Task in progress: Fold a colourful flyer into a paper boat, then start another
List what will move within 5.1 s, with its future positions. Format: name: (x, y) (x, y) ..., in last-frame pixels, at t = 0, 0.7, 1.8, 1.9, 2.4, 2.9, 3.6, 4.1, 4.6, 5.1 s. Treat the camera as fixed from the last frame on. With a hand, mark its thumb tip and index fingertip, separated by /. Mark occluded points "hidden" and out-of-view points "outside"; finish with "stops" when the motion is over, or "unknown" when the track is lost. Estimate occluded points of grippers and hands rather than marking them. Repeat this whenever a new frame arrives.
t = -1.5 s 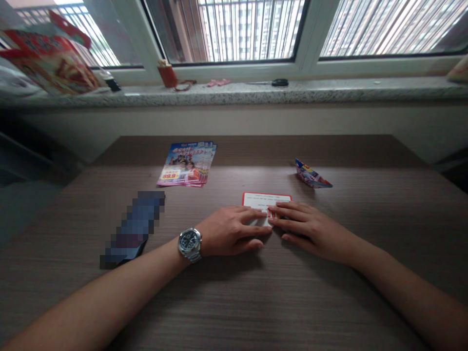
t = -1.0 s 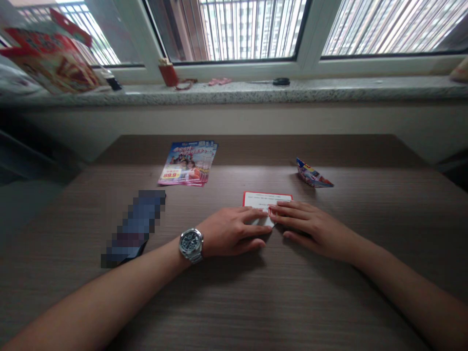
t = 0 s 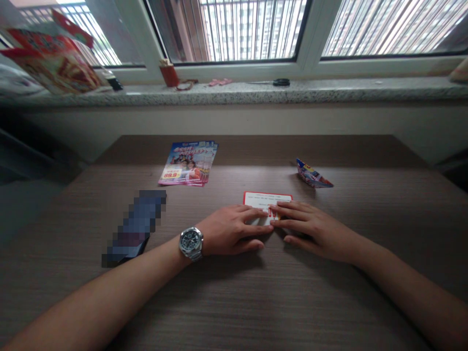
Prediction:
left hand: (263, 248)/(275, 231) (263, 256)/(274, 232) (264, 257)/(276, 234) (264, 257)/(276, 234) (264, 258)/(276, 234) (264, 258)/(276, 235) (263, 258)/(275, 235) (262, 253)/(277, 226) stops
right hand: (287, 239)/(271, 227) (287, 239)/(272, 228) (286, 234)/(273, 228) (286, 235)/(273, 229) (280, 226)/(281, 226) (282, 219)/(285, 221) (293, 202)/(296, 206) (291, 215)/(287, 215) (283, 243)/(269, 239) (283, 243)/(268, 239)

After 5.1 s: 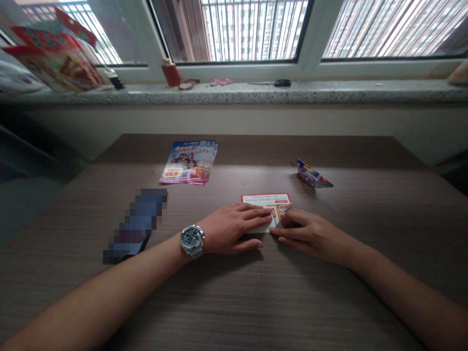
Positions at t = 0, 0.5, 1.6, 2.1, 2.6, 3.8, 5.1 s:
left hand: (263, 247)/(277, 220) (263, 247)/(276, 227) (262, 249)/(276, 232) (263, 250)/(276, 233) (261, 249)/(276, 233) (262, 243)/(278, 226) (258, 235)/(270, 224)
right hand: (283, 241)/(269, 236) (285, 243)/(272, 240) (292, 201)/(297, 206) (293, 202)/(292, 201) (286, 236)/(273, 207) (286, 235)/(271, 211) (288, 235)/(272, 224)

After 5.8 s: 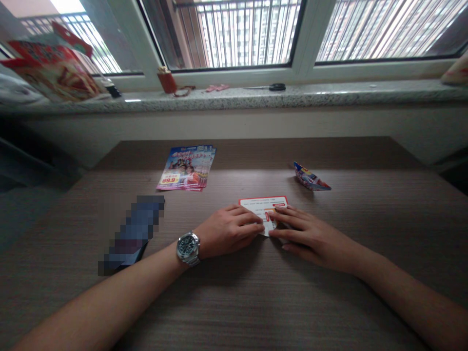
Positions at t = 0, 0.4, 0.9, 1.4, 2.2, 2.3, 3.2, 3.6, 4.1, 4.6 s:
left hand: (257, 235)/(264, 231) (259, 226)/(253, 220) (257, 226)/(258, 221) (255, 228)/(266, 215) (259, 238)/(270, 222) (259, 239)/(270, 223) (261, 245)/(274, 223) (261, 246)/(274, 223) (261, 247)/(274, 227) (259, 245)/(274, 231)

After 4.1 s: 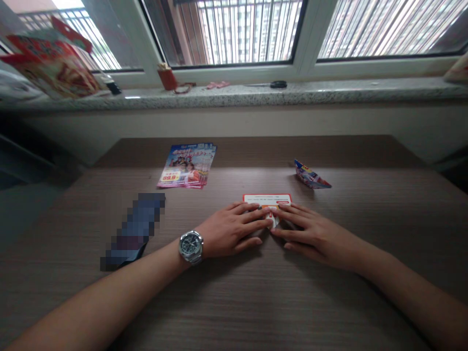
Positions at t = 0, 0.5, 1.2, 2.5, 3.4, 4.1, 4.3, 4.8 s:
left hand: (261, 244)/(274, 223) (259, 241)/(274, 228) (265, 258)/(277, 235) (265, 255)/(278, 234) (264, 250)/(276, 228) (264, 248)/(278, 230) (260, 239)/(276, 229) (257, 232)/(273, 224)
right hand: (288, 244)/(270, 233) (291, 240)/(273, 233) (290, 228)/(274, 216) (289, 234)/(269, 222) (284, 228)/(272, 222) (279, 231)/(273, 219) stops

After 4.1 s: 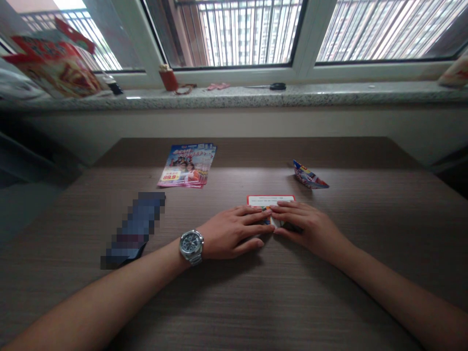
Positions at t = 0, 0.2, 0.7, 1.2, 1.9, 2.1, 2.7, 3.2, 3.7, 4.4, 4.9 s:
left hand: (262, 245)/(276, 229) (259, 237)/(275, 228) (256, 230)/(272, 222) (253, 227)/(267, 220) (248, 215)/(256, 209) (249, 215)/(257, 208) (248, 213)/(253, 207) (255, 232)/(268, 214) (258, 238)/(268, 217) (260, 241)/(269, 218) (260, 244)/(275, 224)
right hand: (278, 229)/(271, 217) (278, 230)/(271, 217) (278, 230)/(270, 218) (277, 231)/(270, 219) (278, 230)/(270, 219) (278, 230)/(270, 219) (278, 231)/(271, 218) (278, 231)/(270, 218) (280, 227)/(272, 215) (282, 225)/(272, 213) (284, 220)/(272, 212)

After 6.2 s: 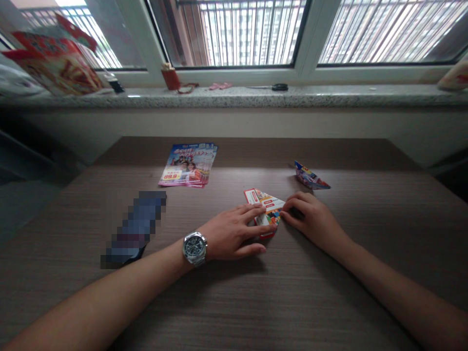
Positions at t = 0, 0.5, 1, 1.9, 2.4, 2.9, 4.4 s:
left hand: (265, 251)/(277, 228) (265, 251)/(277, 228) (266, 250)/(277, 229) (265, 242)/(275, 222) stops
right hand: (283, 212)/(284, 214) (288, 202)/(289, 205) (286, 204)/(287, 207) (278, 224)/(282, 225) (276, 235)/(278, 236) (288, 209)/(288, 212) (276, 232)/(280, 234)

